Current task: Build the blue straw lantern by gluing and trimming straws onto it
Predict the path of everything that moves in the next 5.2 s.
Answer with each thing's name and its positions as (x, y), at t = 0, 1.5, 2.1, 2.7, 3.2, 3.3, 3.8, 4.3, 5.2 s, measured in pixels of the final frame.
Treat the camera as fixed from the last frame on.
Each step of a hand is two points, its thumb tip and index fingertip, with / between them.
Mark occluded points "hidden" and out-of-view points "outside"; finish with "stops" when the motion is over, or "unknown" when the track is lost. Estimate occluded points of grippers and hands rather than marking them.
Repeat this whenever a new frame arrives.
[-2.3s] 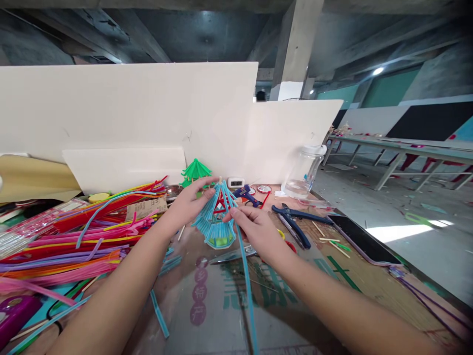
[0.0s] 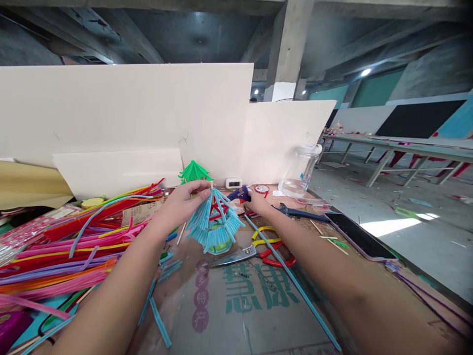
dark blue hot glue gun: (240, 194) (259, 190) (259, 191) (257, 191) (257, 193) (256, 194) (255, 194) stops
right hand: (241, 200)/(243, 197) (245, 201)/(240, 193) (243, 201)/(236, 193) (243, 202)/(237, 193) (246, 204)/(242, 204) (246, 205)/(241, 204) (245, 205)/(240, 201) (245, 206)/(243, 204) (243, 205)/(246, 208)

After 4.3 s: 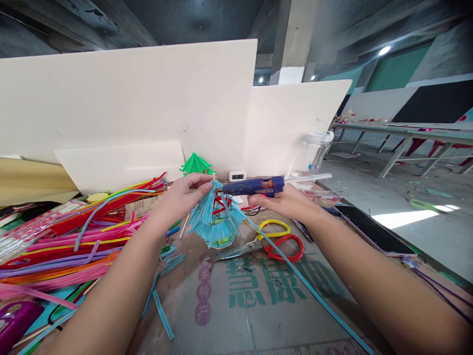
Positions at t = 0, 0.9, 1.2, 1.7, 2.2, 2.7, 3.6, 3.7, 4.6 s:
dark blue hot glue gun: (256, 186) (256, 188) (256, 188) (254, 193) (253, 196) (252, 202) (253, 210) stops
right hand: (247, 199)/(246, 197) (246, 198)/(249, 201) (246, 200)/(248, 201) (247, 205)/(242, 199) (243, 210)/(238, 195) (243, 219)/(244, 210) (245, 231)/(254, 219) (245, 229)/(256, 219) (246, 227)/(252, 220)

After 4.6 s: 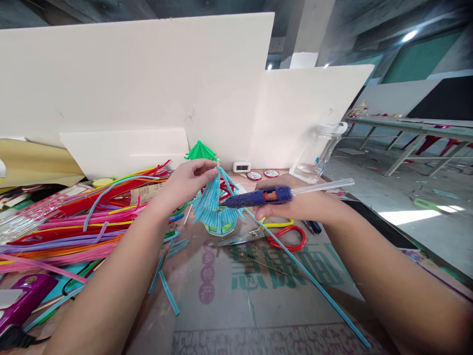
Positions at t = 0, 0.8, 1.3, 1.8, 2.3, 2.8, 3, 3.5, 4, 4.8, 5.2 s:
dark blue hot glue gun: (261, 197) (258, 197) (260, 195) (262, 190) (268, 185) hidden hidden hidden hidden (279, 172) (282, 169)
right hand: (253, 214)/(259, 208) (250, 213)/(259, 207) (252, 209)/(259, 204) (250, 209)/(249, 196) (250, 203)/(248, 188) (253, 199)/(254, 182) (253, 199)/(251, 182) (251, 198)/(253, 185) (251, 196)/(254, 183) (252, 190)/(257, 183) (252, 189)/(260, 184)

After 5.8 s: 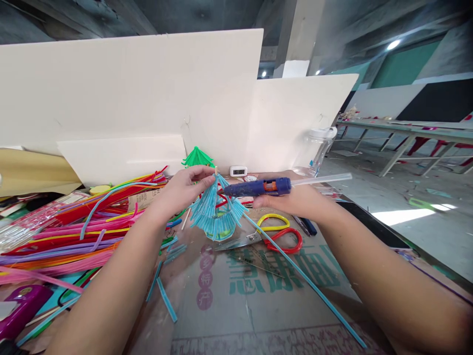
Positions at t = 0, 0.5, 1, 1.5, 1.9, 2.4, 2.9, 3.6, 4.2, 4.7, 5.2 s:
blue straw lantern: (218, 208) (211, 208) (211, 209) (208, 205) (209, 205) (210, 205) (210, 206) (221, 200) (220, 207) (208, 213) (210, 205)
long blue straw: (296, 267) (296, 267) (296, 267) (296, 267) (296, 267) (306, 245) (279, 215) (334, 223) (298, 221) (262, 264) (254, 262)
dark blue hot glue gun: (261, 187) (265, 168) (242, 181) (244, 187) stops
left hand: (217, 177)/(218, 175) (210, 171)/(210, 171) (209, 170)/(209, 170) (203, 168)/(207, 167) (197, 167)/(197, 168) (205, 172)/(208, 168) (208, 169)/(207, 172) (219, 159)/(216, 161) (217, 168)/(213, 171) (207, 169)/(205, 171) (205, 170)/(206, 171)
right hand: (249, 203)/(253, 192) (263, 173)/(263, 175) (242, 186)/(243, 184) (258, 198)/(257, 188) (255, 221)/(261, 219) (264, 206)/(266, 211) (251, 164)/(253, 170) (277, 161)/(279, 166) (262, 170)/(263, 175) (225, 200)/(232, 205) (222, 203)/(227, 210)

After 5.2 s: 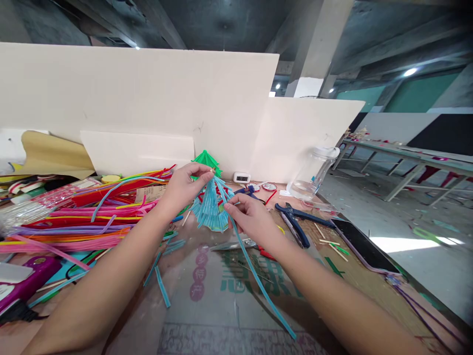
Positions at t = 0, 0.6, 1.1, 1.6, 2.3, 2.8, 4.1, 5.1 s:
blue straw lantern: (213, 205) (212, 211) (213, 212) (215, 216) (217, 216) (213, 217) (218, 207) (217, 205)
long blue straw: (247, 258) (242, 261) (238, 261) (241, 260) (235, 251) (231, 239) (229, 253) (234, 260)
left hand: (213, 173)/(213, 174) (213, 174)/(212, 174) (216, 175)/(215, 177) (219, 177)/(218, 178) (215, 177)/(217, 173) (176, 162)/(181, 163) (210, 195)/(206, 197) (218, 185)/(215, 193)
right hand: (224, 204)/(227, 211) (222, 208)/(227, 213) (223, 208)/(228, 214) (224, 208)/(230, 214) (226, 205)/(229, 209) (228, 204)/(234, 210) (225, 211)/(228, 223) (225, 213)/(230, 219)

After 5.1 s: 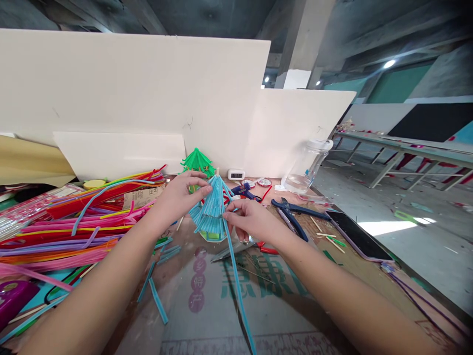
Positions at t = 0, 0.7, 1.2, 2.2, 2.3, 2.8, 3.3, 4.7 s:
blue straw lantern: (213, 208) (222, 212) (224, 214) (216, 209) (216, 208) (217, 209) (221, 210) (231, 216)
long blue straw: (234, 266) (237, 266) (247, 269) (230, 268) (228, 268) (224, 268) stops
left hand: (212, 186)/(209, 195) (221, 193)/(219, 198) (225, 197)/(224, 202) (213, 187)/(211, 193) (213, 188)/(210, 193) (214, 190)/(211, 195) (218, 190)/(216, 194) (227, 198)/(228, 202)
right hand: (222, 216)/(227, 222) (232, 198)/(232, 205) (237, 200)/(237, 208) (221, 221)/(223, 232) (219, 222)/(220, 232) (216, 222)/(219, 233) (235, 198)/(231, 191) (241, 194)/(232, 186)

